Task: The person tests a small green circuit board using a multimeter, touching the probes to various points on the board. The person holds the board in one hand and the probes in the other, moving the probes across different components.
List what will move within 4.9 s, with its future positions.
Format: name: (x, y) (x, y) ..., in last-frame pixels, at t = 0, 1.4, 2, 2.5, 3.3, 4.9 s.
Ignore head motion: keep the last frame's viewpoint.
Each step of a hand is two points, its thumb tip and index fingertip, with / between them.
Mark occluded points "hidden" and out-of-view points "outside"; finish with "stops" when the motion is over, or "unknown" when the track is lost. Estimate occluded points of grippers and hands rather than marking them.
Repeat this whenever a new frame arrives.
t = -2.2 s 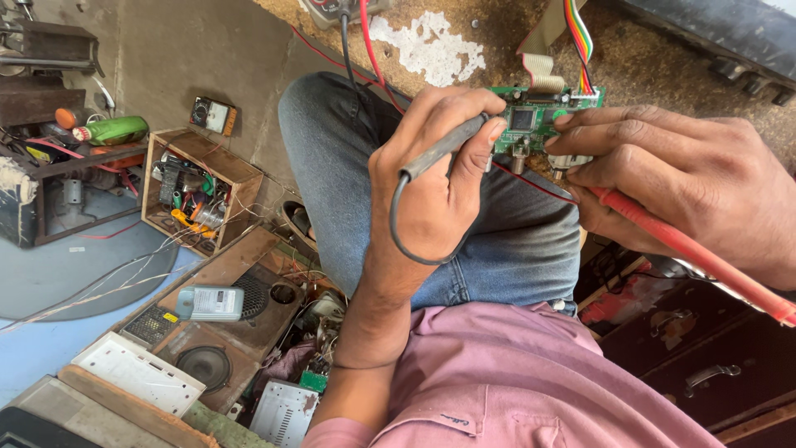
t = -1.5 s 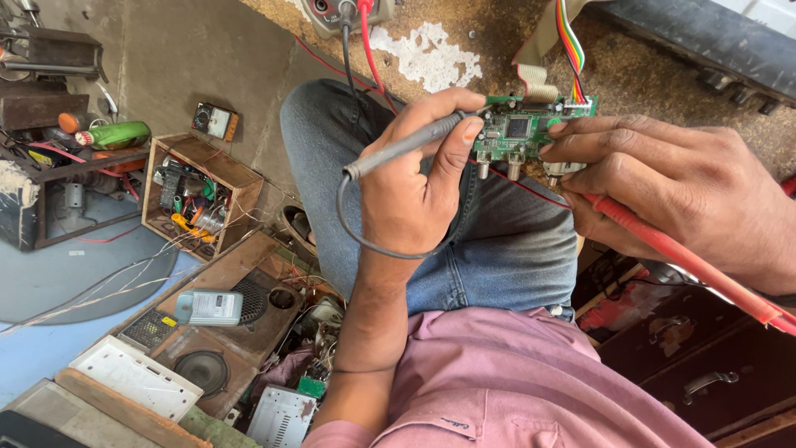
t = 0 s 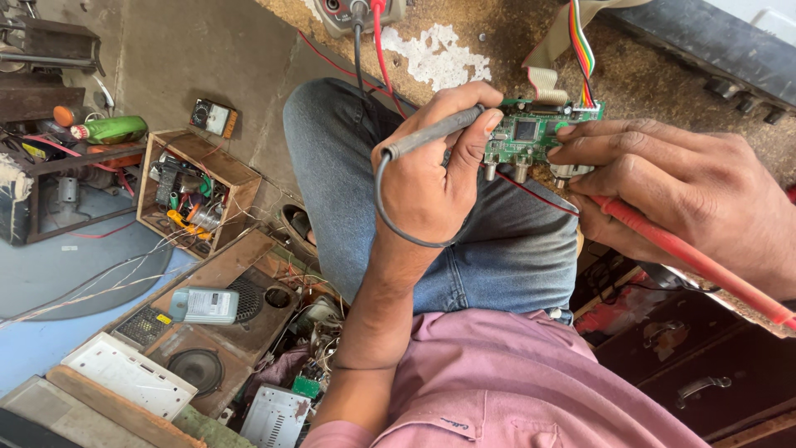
grey-black multimeter probe: (434, 132) (433, 143) (403, 147) (390, 181) (402, 135) (488, 147)
left hand: (496, 112)/(487, 103) (491, 121)/(487, 105) (470, 120)/(472, 104) (454, 147)/(459, 120) (468, 126)/(469, 110) (507, 166)/(516, 150)
right hand: (576, 208)/(590, 186) (576, 209)/(594, 187) (574, 209)/(588, 189) (581, 207)/(593, 189) (568, 209)/(583, 189) (438, 220)/(434, 200)

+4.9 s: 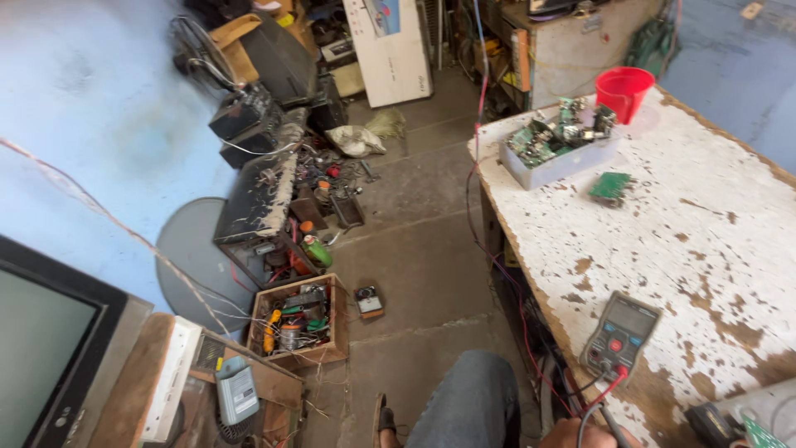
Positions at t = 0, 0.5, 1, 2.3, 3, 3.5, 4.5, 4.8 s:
grey-black multimeter probe: (612, 427) (600, 431) (586, 436) (571, 409) (573, 407) (574, 405) (581, 401) (580, 400)

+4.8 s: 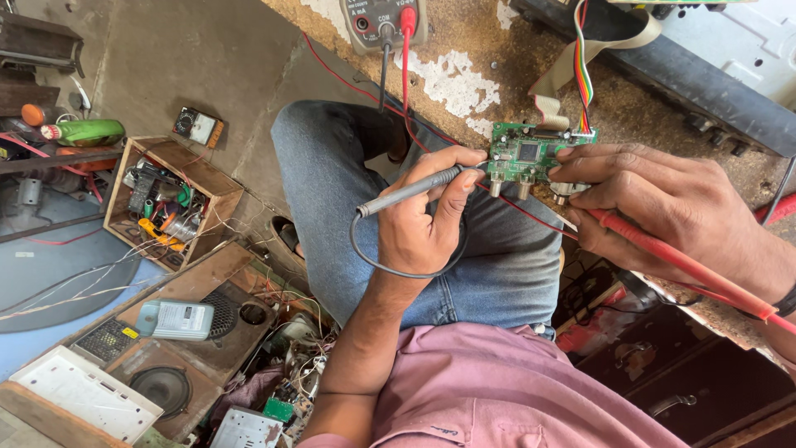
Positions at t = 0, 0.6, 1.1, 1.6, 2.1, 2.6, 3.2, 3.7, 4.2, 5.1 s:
grey-black multimeter probe: (412, 189) (411, 192) (474, 249) (497, 251) (497, 246) (486, 243) (434, 226) (432, 220) (430, 228) (414, 235)
left hand: (470, 174)/(472, 156) (470, 175)/(470, 156) (523, 192)/(512, 162) (525, 191)/(520, 159) (521, 185)/(519, 157) (521, 184)/(517, 158) (492, 190)/(490, 162) (489, 187)/(487, 159) (489, 192)/(490, 163) (469, 204)/(467, 176)

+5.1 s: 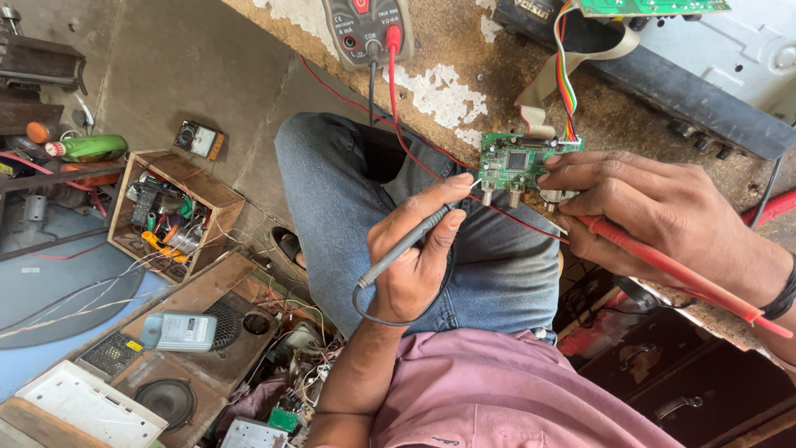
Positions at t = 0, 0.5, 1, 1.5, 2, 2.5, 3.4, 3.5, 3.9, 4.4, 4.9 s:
grey-black multimeter probe: (408, 243) (411, 238) (414, 236) (413, 235) (415, 232) (435, 264) (498, 299) (495, 298) (492, 290) (474, 290) (482, 277)
red multimeter probe: (669, 265) (667, 265) (666, 264) (664, 266) (666, 266) (673, 268) (669, 267) (671, 267) (670, 269) (672, 271) (756, 240)
left hand: (462, 211)/(459, 184) (463, 209)/(461, 183) (466, 205)/(463, 180) (468, 206)/(465, 179) (468, 204)/(465, 177) (499, 231)/(496, 202) (533, 241)/(534, 219) (531, 240)/(531, 217) (528, 239)/(529, 212) (525, 231)/(524, 209) (528, 223)/(526, 200)
right hand: (566, 231)/(582, 210) (563, 234)/(582, 212) (561, 234)/(576, 210) (562, 234)/(577, 210) (561, 234)/(577, 210) (568, 224)/(584, 210) (562, 229)/(580, 212) (562, 227)/(582, 212) (565, 223)/(582, 212) (565, 230)/(583, 213) (674, 155)/(668, 144)

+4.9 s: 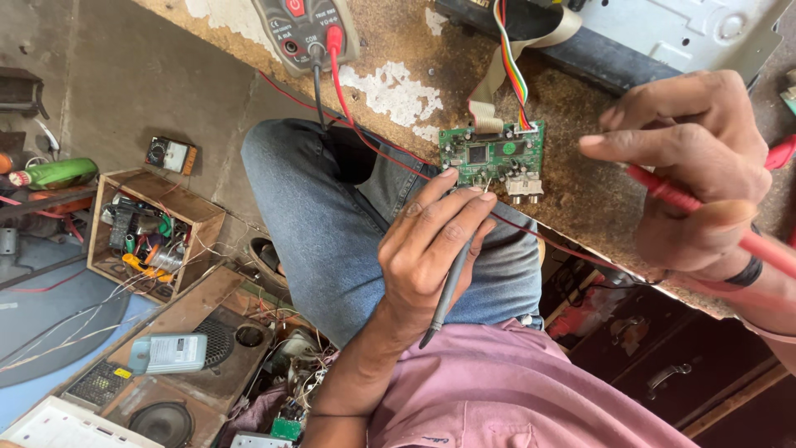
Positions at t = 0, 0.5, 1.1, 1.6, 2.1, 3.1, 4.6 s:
grey-black multimeter probe: (453, 276) (435, 277) (462, 233) (463, 246) (472, 245) (479, 237) (477, 238)
red multimeter probe: (709, 217) (664, 215) (660, 213) (640, 205) (638, 211) (629, 212) (628, 215)
left hand: (494, 217)/(488, 195) (490, 225)/(479, 198) (505, 184)/(503, 156) (506, 187)/(505, 166) (506, 181)/(508, 163) (495, 194)/(514, 162) (503, 187)/(513, 168)
right hand: (623, 138)/(619, 127) (560, 170)/(571, 151) (561, 177)/(576, 158) (545, 174)/(563, 157) (546, 170)/(564, 155) (547, 172)/(567, 153) (549, 183)/(571, 159)

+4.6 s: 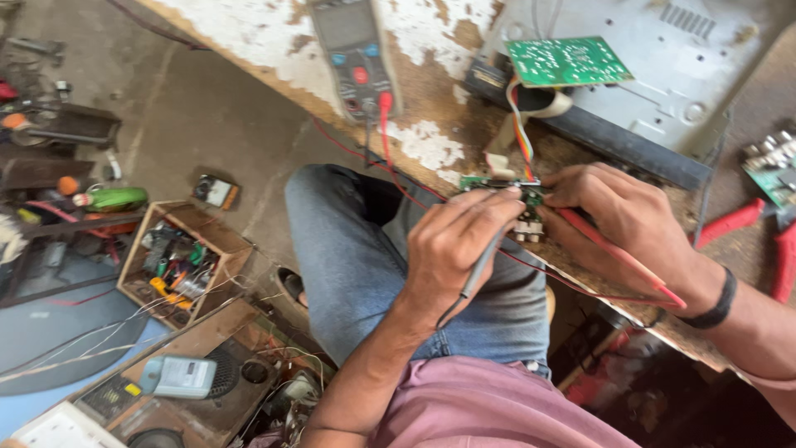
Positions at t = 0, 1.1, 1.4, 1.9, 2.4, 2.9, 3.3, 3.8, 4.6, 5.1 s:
grey-black multimeter probe: (483, 260) (481, 261) (476, 265) (476, 264) (473, 264) (468, 259) (463, 259) stops
red multimeter probe: (612, 251) (615, 252) (610, 255) (615, 254) (616, 248) (614, 233) (616, 224) (618, 223) (634, 240) (615, 228)
small green circuit board with sockets: (506, 197) (501, 192) (496, 193) (493, 198) (497, 194) (487, 194) (482, 191) (481, 192) (494, 192) (490, 193)
left hand: (506, 220)/(515, 204) (504, 217)/(512, 200) (501, 219)/(507, 201) (495, 224)/(507, 202) (503, 217)/(508, 202) (496, 217)/(499, 199) (488, 221)/(497, 200) (485, 221)/(496, 200) (498, 213)/(502, 198) (499, 212)/(500, 197)
right hand: (546, 222)/(563, 202) (544, 220)/(561, 203) (543, 224)/(557, 204) (546, 224)/(555, 202) (544, 223)/(558, 203) (539, 219)/(548, 200) (538, 220)/(549, 202) (541, 218)/(546, 204) (550, 215)/(562, 203) (542, 209)/(541, 193)

